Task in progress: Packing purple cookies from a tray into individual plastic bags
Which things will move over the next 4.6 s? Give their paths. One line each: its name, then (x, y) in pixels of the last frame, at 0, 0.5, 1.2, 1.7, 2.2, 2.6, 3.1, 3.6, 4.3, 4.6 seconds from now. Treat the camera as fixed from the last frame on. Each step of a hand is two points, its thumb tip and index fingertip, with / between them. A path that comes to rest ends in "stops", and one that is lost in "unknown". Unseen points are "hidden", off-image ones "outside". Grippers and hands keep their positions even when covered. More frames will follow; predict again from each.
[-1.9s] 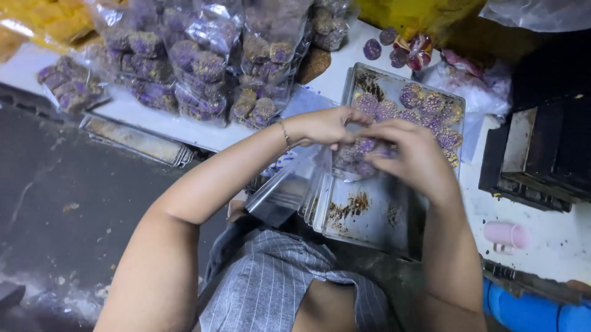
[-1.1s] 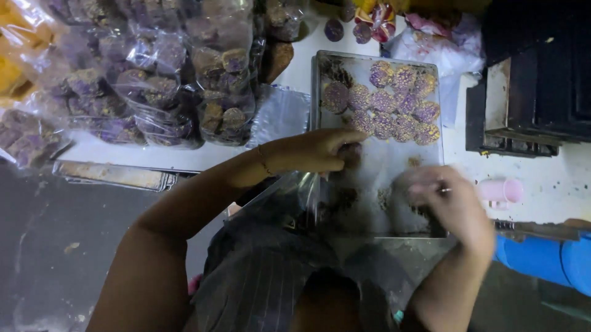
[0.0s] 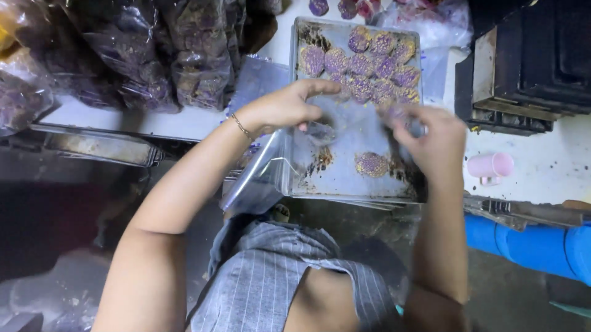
clear plastic cookie bag: (328, 131) (329, 136) (326, 136) (330, 138) (328, 129) (328, 123) (317, 121) (278, 17) (268, 14) (268, 14)
clear plastic cookie bag: hidden hidden hidden hidden hidden hidden hidden hidden (257, 125) (295, 145)
purple cookie: (371, 164) (371, 164) (371, 164) (384, 140) (331, 96) (319, 114) hidden hidden hidden hidden
left hand: (318, 115)/(340, 89) (323, 115)/(350, 99) (325, 108)/(342, 107) (318, 110)/(331, 116) (321, 104)/(342, 83) (329, 101)/(345, 82) (303, 92)/(314, 97) (178, 90)/(177, 99) (266, 93)/(260, 95) (281, 123)/(267, 139)
right hand: (389, 122)/(401, 109) (350, 167)/(366, 154) (361, 162)/(376, 134) (374, 159)/(380, 121) (331, 119)/(344, 86) (332, 124)/(316, 109) (323, 123)/(329, 95) outside (266, 118)/(267, 113) (321, 119)/(322, 140)

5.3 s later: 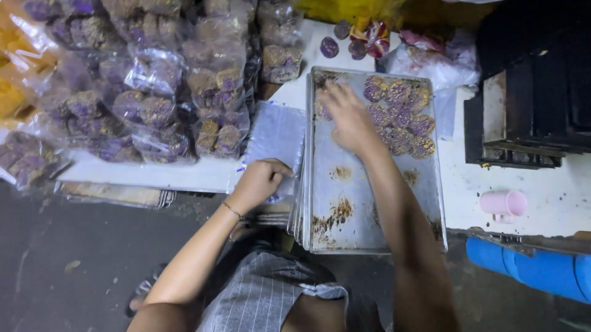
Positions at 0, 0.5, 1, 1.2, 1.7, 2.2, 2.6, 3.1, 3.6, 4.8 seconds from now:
clear plastic cookie bag: (282, 189) (268, 171) (279, 190) (276, 202) (293, 216) (325, 220) (334, 194) (340, 190) (338, 193) (281, 77)
purple cookie: (326, 104) (339, 172) (339, 172) (339, 172) (339, 172) (332, 179) hidden hidden hidden hidden
stack of purple cookies: (422, 147) (422, 147) (408, 139) (403, 141) (377, 134) (362, 164) (336, 185) hidden hidden hidden
stack of purple cookies: hidden hidden hidden hidden hidden hidden (351, 109) (351, 122) (410, 88) hidden
left hand: (280, 174)/(291, 177) (241, 159)/(261, 151) (254, 193)/(273, 177) (247, 210)/(267, 192) (250, 219)/(282, 200) (312, 201)/(326, 192) (323, 173)/(345, 167) (332, 181)/(354, 158) (336, 182)/(350, 151) (281, 180)/(280, 182)
right hand: (342, 126)/(318, 96) (398, 151)/(389, 145) (391, 138)/(410, 132) (393, 149)/(408, 131) (372, 151)/(389, 123) (358, 185)/(377, 143) (346, 207)/(325, 165) (356, 125)/(358, 107) (406, 102)/(446, 78) (286, 65)/(280, 46)

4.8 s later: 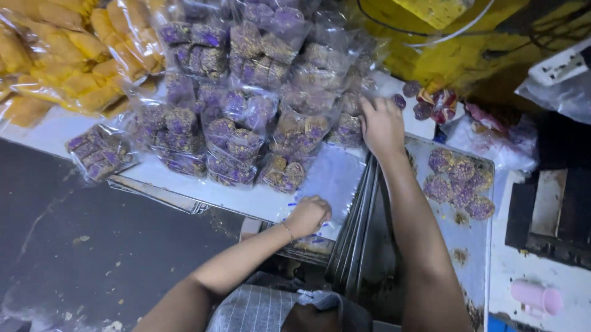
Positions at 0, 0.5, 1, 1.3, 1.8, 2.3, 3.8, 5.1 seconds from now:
clear plastic cookie bag: hidden (366, 222) (378, 260) (356, 261) (371, 238) (377, 255) (394, 234) (399, 233)
purple cookie: (439, 187) (439, 187) (446, 197) (419, 228) (411, 226) (411, 226) hidden hidden
stack of purple cookies: (479, 207) (479, 207) (479, 207) (479, 207) (460, 191) (503, 180) (393, 227) hidden
left hand: (324, 220)/(323, 223) (375, 199)/(375, 198) (352, 239)/(363, 238) (340, 241)/(356, 245) (352, 217)/(368, 220) (356, 229)/(370, 230) (430, 228)/(431, 211) (410, 206)/(413, 210)
right hand: (363, 117)/(362, 99) (377, 203)/(374, 203) (431, 204)/(409, 182) (393, 234)/(414, 221) (442, 193)/(469, 184) (485, 180)/(525, 174) (422, 216)/(418, 200) (419, 222)/(423, 219)

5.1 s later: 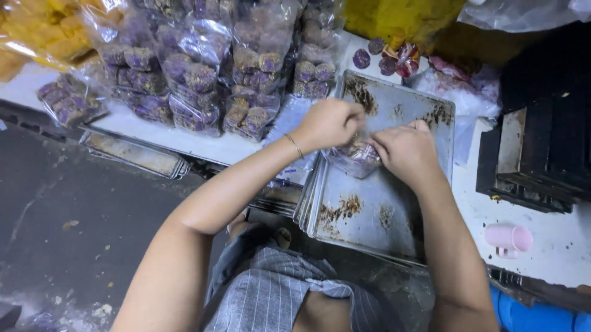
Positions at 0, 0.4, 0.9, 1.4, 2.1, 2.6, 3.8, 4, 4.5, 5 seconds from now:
metal baking tray: (388, 169) (388, 169) (392, 174) (396, 180) (565, 184) hidden hidden hidden hidden hidden
clear plastic cookie bag: (354, 155) (347, 64) hidden hidden hidden hidden hidden hidden hidden hidden
clear plastic cookie bag: hidden hidden hidden hidden hidden hidden (268, 206) (270, 215) (284, 217) (289, 233)
stack of purple cookies: hidden hidden hidden hidden hidden (422, 247) (422, 247) (422, 247) (407, 242) (401, 232)
left hand: (358, 121)/(363, 128) (340, 38)/(346, 45) unknown
right hand: (372, 144)/(377, 143) (414, 184)/(414, 172) unknown

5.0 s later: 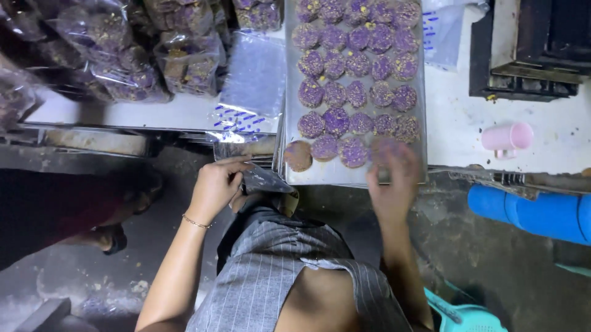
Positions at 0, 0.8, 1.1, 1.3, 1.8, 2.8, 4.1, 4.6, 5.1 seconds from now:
clear plastic cookie bag: (266, 182) (273, 184) (257, 174) (261, 172) (294, 172) (352, 166) (309, 95) hidden hidden
stack of purple cookies: (388, 153) (389, 151) (309, 153) (327, 157) hidden hidden hidden hidden hidden
left hand: (244, 172)/(251, 169) (271, 160)/(276, 167) (255, 154)/(266, 162) (263, 159)/(282, 154) (302, 145)/(326, 128) (332, 157)/(342, 153) (319, 86)/(317, 70) outside (275, 94)/(269, 97)
right hand: (380, 166)/(385, 150) (377, 154)/(391, 140) (290, 162)/(297, 140) (293, 164)/(323, 139) (314, 160)/(300, 143) (396, 131)/(377, 117) (322, 83)/(322, 79) (338, 156)/(341, 145) (369, 144)/(379, 130)

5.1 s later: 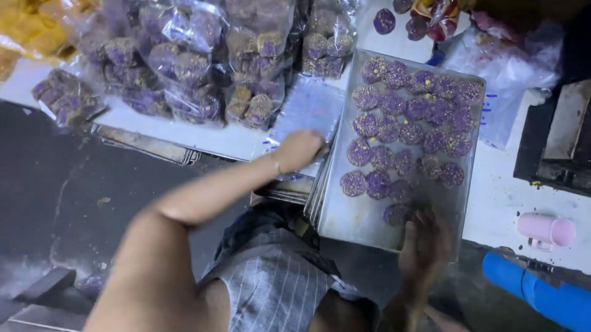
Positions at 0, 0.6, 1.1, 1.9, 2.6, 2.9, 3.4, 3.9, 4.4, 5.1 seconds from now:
clear plastic cookie bag: (305, 120) (334, 229) (317, 243) (296, 201) (286, 210) (283, 228) (284, 214) (286, 205) (312, 234) (340, 225)
purple cookie: (354, 184) (354, 184) (354, 184) (354, 184) (354, 184) (354, 184) (354, 184) (354, 184) (392, 199) hidden
stack of purple cookies: (397, 215) (397, 215) (397, 215) (397, 215) (401, 221) (407, 197) (415, 192) (378, 184) (414, 206) (344, 218)
bright purple cookie: (378, 184) (378, 184) (378, 184) (378, 184) (378, 184) (378, 184) (378, 184) (356, 178) (403, 201) hidden
left hand: (324, 143)/(318, 145) (343, 240)/(340, 227) (323, 235)/(335, 240) (294, 171)/(278, 182) (277, 217)/(286, 212) (279, 228)/(289, 223) (260, 202)/(281, 202) (279, 177)/(300, 183) (318, 207)/(343, 205) (328, 215)/(351, 196)
right hand: (412, 222)/(426, 211) (348, 224)/(345, 219) (338, 235)/(339, 231) (327, 218)/(329, 215) (392, 227)/(405, 217) (393, 207)/(406, 193) (396, 199)/(412, 187) (349, 193)/(380, 172) (385, 215)/(428, 206) (353, 230)/(335, 208)

